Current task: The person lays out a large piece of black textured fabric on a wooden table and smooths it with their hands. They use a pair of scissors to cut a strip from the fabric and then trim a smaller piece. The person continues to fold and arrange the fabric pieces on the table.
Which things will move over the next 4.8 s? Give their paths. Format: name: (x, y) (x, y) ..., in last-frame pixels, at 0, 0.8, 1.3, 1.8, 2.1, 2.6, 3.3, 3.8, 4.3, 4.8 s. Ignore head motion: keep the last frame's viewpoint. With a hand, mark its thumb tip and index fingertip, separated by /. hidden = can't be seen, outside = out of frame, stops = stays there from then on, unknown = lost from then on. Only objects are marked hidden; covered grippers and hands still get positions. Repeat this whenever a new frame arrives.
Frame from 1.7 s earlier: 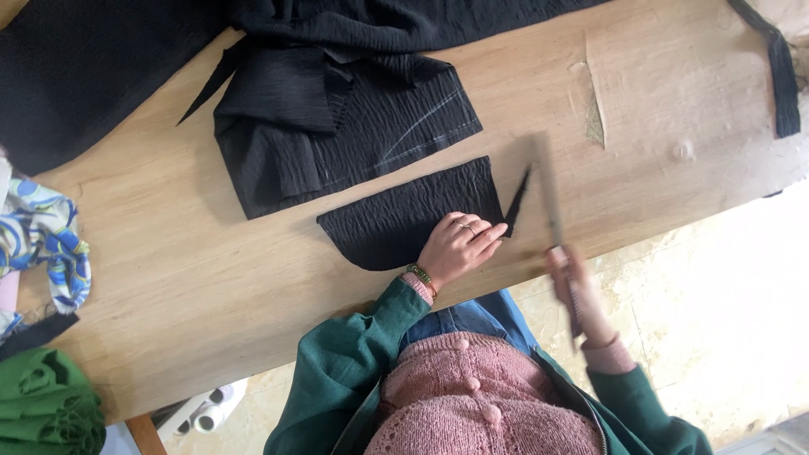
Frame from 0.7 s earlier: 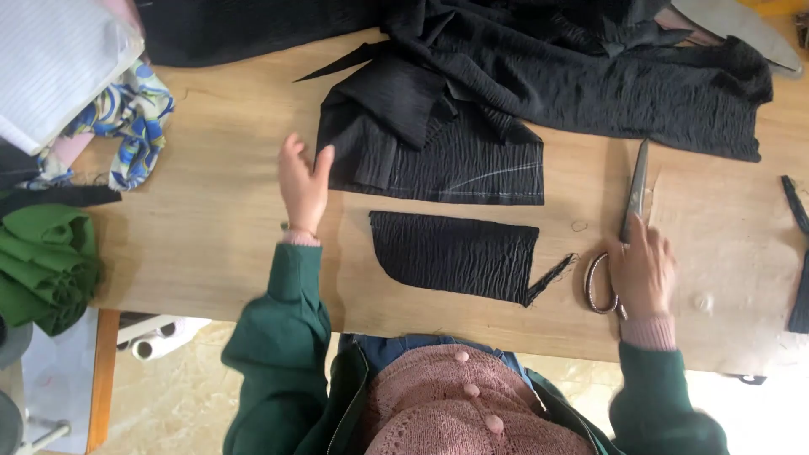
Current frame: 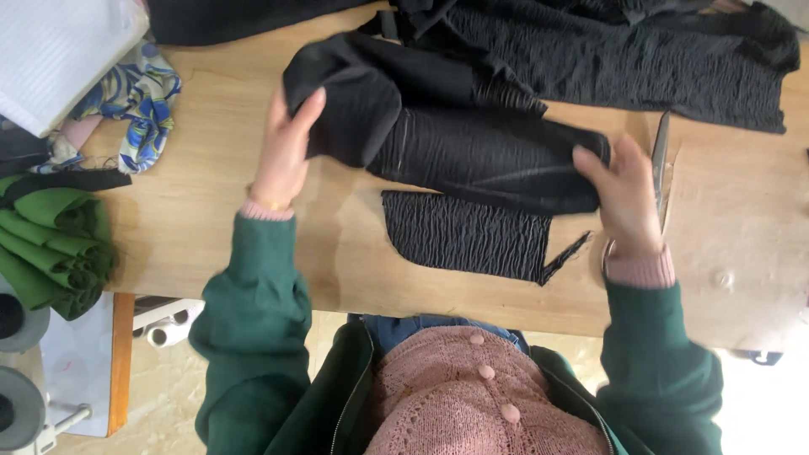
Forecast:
black fabric panel with chalk lines: (436, 133) (431, 169) stops
left hand: (334, 92)/(313, 65) (344, 188)/(332, 163) (347, 199)/(338, 190) (343, 194)/(334, 179) (347, 195)/(341, 181) (357, 194)/(344, 169) (351, 197)/(326, 171) stops
right hand: (567, 153)/(585, 151) (538, 227)/(547, 217) (539, 237)/(544, 233) (542, 229)/(546, 229) (547, 234)/(553, 231) stops

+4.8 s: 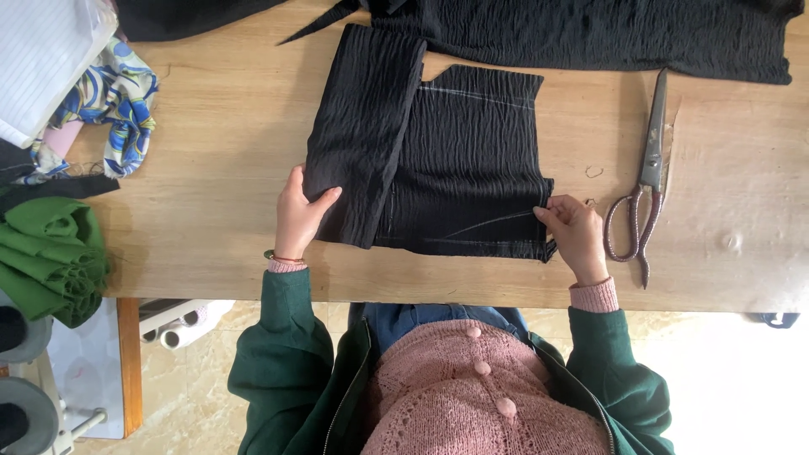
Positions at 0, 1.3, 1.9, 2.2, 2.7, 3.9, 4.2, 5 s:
large tailor's scissors: (648, 181) (648, 181) (648, 181) (658, 168) outside stops
small curved black fabric piece: hidden (445, 212) outside outside stops
black fabric panel with chalk lines: (423, 152) (259, 171) (200, 172) stops
large irregular black textured fabric: (588, 32) (588, 32) (588, 32) (588, 32) (588, 32) (528, 88) (527, 127) (505, 132)
left hand: (341, 187)/(314, 166) (296, 201)/(268, 175) (267, 177)/(237, 156) (447, 118)/(434, 74) (456, 97)/(442, 53) (371, 187)/(361, 176) (376, 227)/(367, 216) (357, 210)/(346, 218)
right hand: (537, 210)/(544, 208) (487, 202)/(511, 182) (803, 189)/outside (618, 188)/(659, 163) (606, 218)/(627, 182) (682, 182)/(699, 170) (689, 241)/(703, 234) (714, 231)/(751, 224)

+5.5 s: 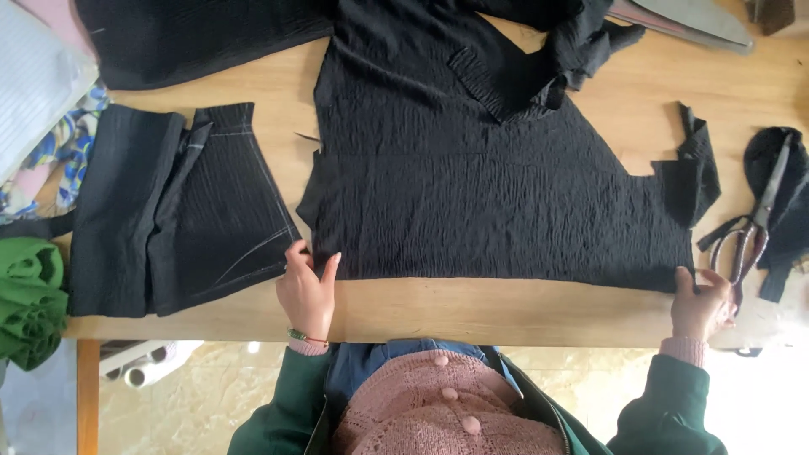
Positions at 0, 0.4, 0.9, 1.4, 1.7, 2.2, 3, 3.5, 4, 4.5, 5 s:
black fabric panel with chalk lines: (177, 211) (177, 211) (177, 211) (177, 211) (177, 211) (177, 211) (177, 211) (177, 211) (172, 209) (177, 219) (110, 222)
large irregular black textured fabric: (480, 177) (469, 192) (463, 199) (471, 192) (478, 190) (476, 189) (422, 210) stops
left hand: (334, 254)/(310, 250) (313, 280)/(296, 281) (391, 265)/(382, 247) (371, 200)/(359, 199) (361, 187)/(348, 190) (387, 209)/(381, 192) (372, 273)/(355, 241) (251, 291)/(251, 272) (223, 289)/(220, 271) (124, 279)/(127, 266) outside
right hand: (684, 271)/(704, 274) (684, 285)/(701, 286) (657, 241)/(661, 222) (644, 205)/(649, 199) (668, 202)/(671, 200) (684, 198)/(680, 177) (524, 261)/(536, 231) (357, 275)/(347, 255) (253, 276)/(250, 275) (166, 282)/(169, 283) (271, 190)/(234, 176)

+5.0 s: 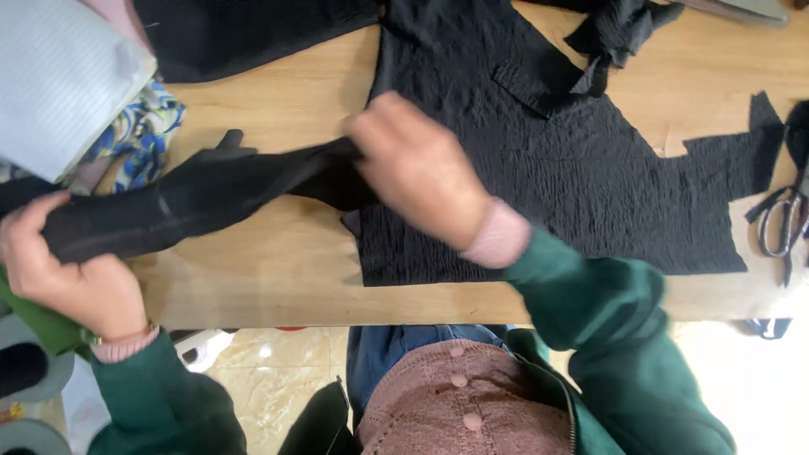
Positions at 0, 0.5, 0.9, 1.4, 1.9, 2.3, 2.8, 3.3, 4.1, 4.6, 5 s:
black fabric panel with chalk lines: (202, 196) (279, 91) (310, 46) (359, 168) (365, 156) (362, 174) stops
left hand: (66, 221)/(63, 199) (43, 107)/(61, 54) (160, 67)/(174, 45) (320, 241)/(334, 232) (312, 195)/(326, 195) (314, 231)/(322, 233) (319, 245)/(325, 249) (311, 264)/(316, 243) (298, 264)/(310, 246) (403, 256)/(404, 246) (375, 233)/(368, 214)
right hand: (377, 152)/(349, 136) (516, 37)/(484, 12) (605, 31)/outside (548, 239)/(529, 225) (603, 202)/(583, 191) (546, 252)/(534, 242) (545, 260)/(535, 247) (580, 262)/(579, 254) (546, 249)/(559, 254) (494, 227)/(481, 225) (506, 191)/(500, 180)

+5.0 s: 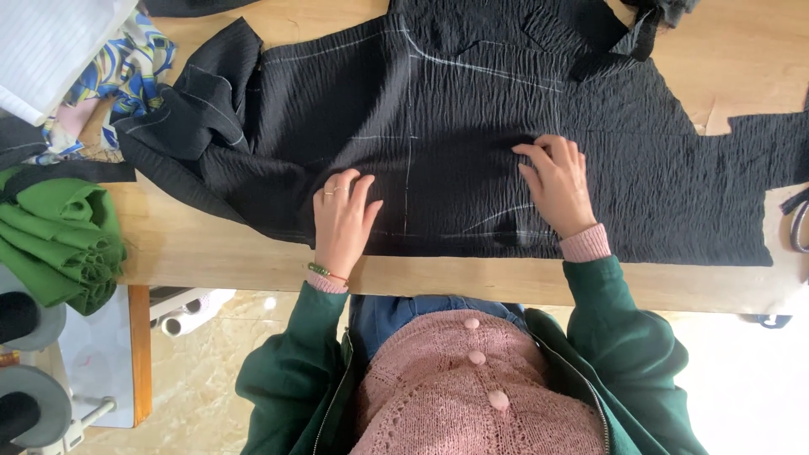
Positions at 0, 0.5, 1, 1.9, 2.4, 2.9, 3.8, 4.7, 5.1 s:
black fabric panel with chalk lines: (364, 142) (361, 141) (344, 135) (119, 89) (191, 124) (194, 126) (191, 123) (275, 76) (339, 151)
left hand: (379, 203)/(372, 182) (378, 255)/(373, 235) (378, 247)/(362, 217) outside (256, 228)/(229, 203) (287, 186)/(257, 162) (193, 207)/(199, 205) (100, 213)/(105, 163) (264, 217)/(283, 195)
right hand: (524, 166)/(519, 152) (543, 221)/(565, 221) (530, 129)/(554, 150) outside (291, 72)/(306, 76) (304, 68)/(302, 49) (317, 134)/(315, 124) outside (568, 236)/(543, 207)

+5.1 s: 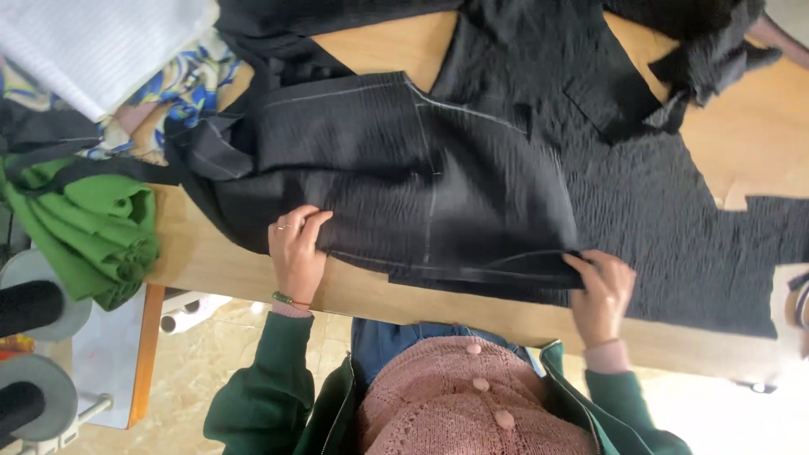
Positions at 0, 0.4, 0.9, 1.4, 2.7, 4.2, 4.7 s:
black fabric panel with chalk lines: (386, 179) (393, 180) (455, 173) (420, 178) (409, 185) stops
left hand: (304, 233)/(327, 214) (313, 222)/(329, 214) (313, 178)/(341, 170) (332, 224)/(343, 223) (382, 103)/(375, 84) (370, 265)/(372, 259) (374, 269)/(377, 266)
right hand: (593, 286)/(572, 256) (586, 280)/(573, 257) (745, 268)/(735, 254) (602, 293)/(595, 275) (597, 298)/(587, 278) (591, 282)/(598, 269) (591, 279)/(597, 271)

